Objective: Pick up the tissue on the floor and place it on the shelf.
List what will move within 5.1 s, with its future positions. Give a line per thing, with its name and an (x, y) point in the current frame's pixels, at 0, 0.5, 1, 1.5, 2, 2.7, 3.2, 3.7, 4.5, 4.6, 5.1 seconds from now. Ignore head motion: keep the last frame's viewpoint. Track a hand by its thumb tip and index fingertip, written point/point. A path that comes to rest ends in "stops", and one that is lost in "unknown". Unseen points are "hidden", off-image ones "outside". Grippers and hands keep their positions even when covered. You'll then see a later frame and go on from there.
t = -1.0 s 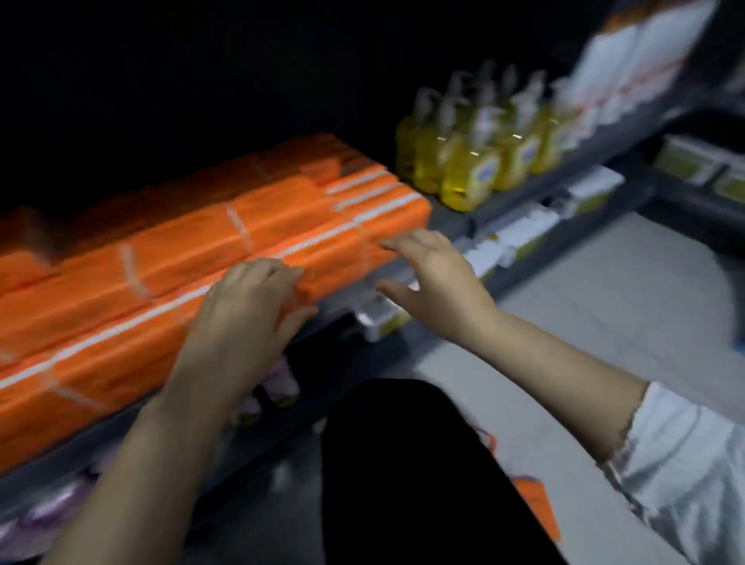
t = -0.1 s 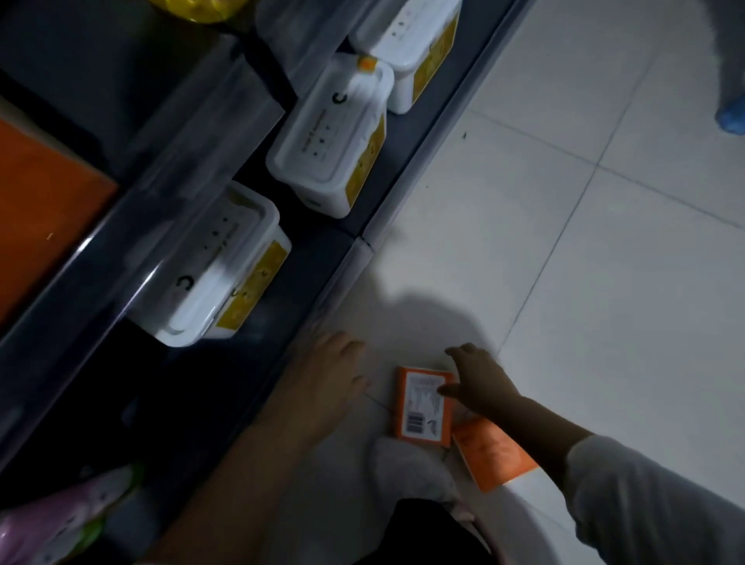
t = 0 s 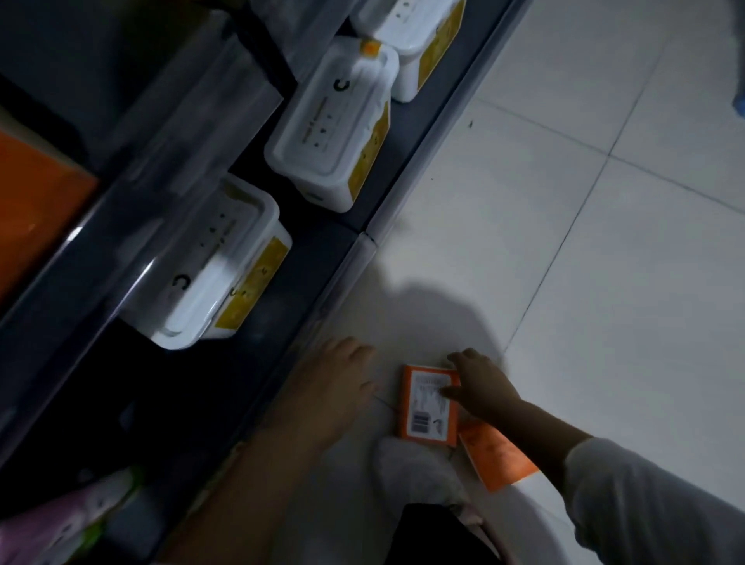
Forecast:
orange cotton tissue pack: (428, 404) (425, 397) (419, 371) (413, 369) (339, 376) hidden hidden hidden hidden hidden hidden
orange cotton tissue pack: (498, 454) (498, 454) (507, 449) (494, 418) (547, 305) hidden hidden hidden hidden hidden hidden
left hand: (382, 368)/(382, 333) (401, 392)/(375, 348) (413, 379)/(393, 348) (407, 375)/(386, 342) (255, 412)/(265, 330) unknown
right hand: (440, 387)/(447, 355) (458, 380)/(462, 385) (506, 443)/(487, 387) (505, 407)/(502, 379) (540, 308)/(523, 317) unknown

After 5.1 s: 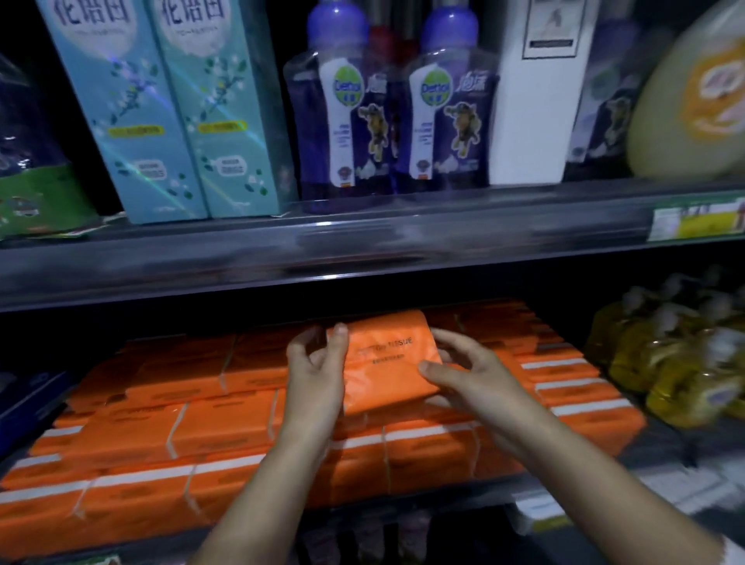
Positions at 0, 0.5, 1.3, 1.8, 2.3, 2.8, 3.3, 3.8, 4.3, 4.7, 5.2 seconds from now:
orange cotton tissue pack: (388, 360) (461, 333) (439, 337) stops
left hand: (342, 325)/(327, 323) (357, 367)/(352, 332) (381, 423)/(365, 361) (404, 418)/(385, 335) (405, 411)/(386, 332) (406, 406)/(387, 332) (328, 443)/(314, 366) (212, 489)/(210, 440) (199, 472)/(199, 422) (108, 465)/(89, 411) (114, 464)/(95, 421)
right hand: (418, 366)/(417, 331) (484, 331)/(487, 325) (483, 339)/(501, 324) (515, 330)/(516, 335) (501, 362)/(519, 333) (500, 395)/(499, 368) (429, 426)/(425, 387) (327, 429)/(318, 393) (287, 432)/(280, 396) (250, 432)/(242, 398) (248, 435)/(244, 401)

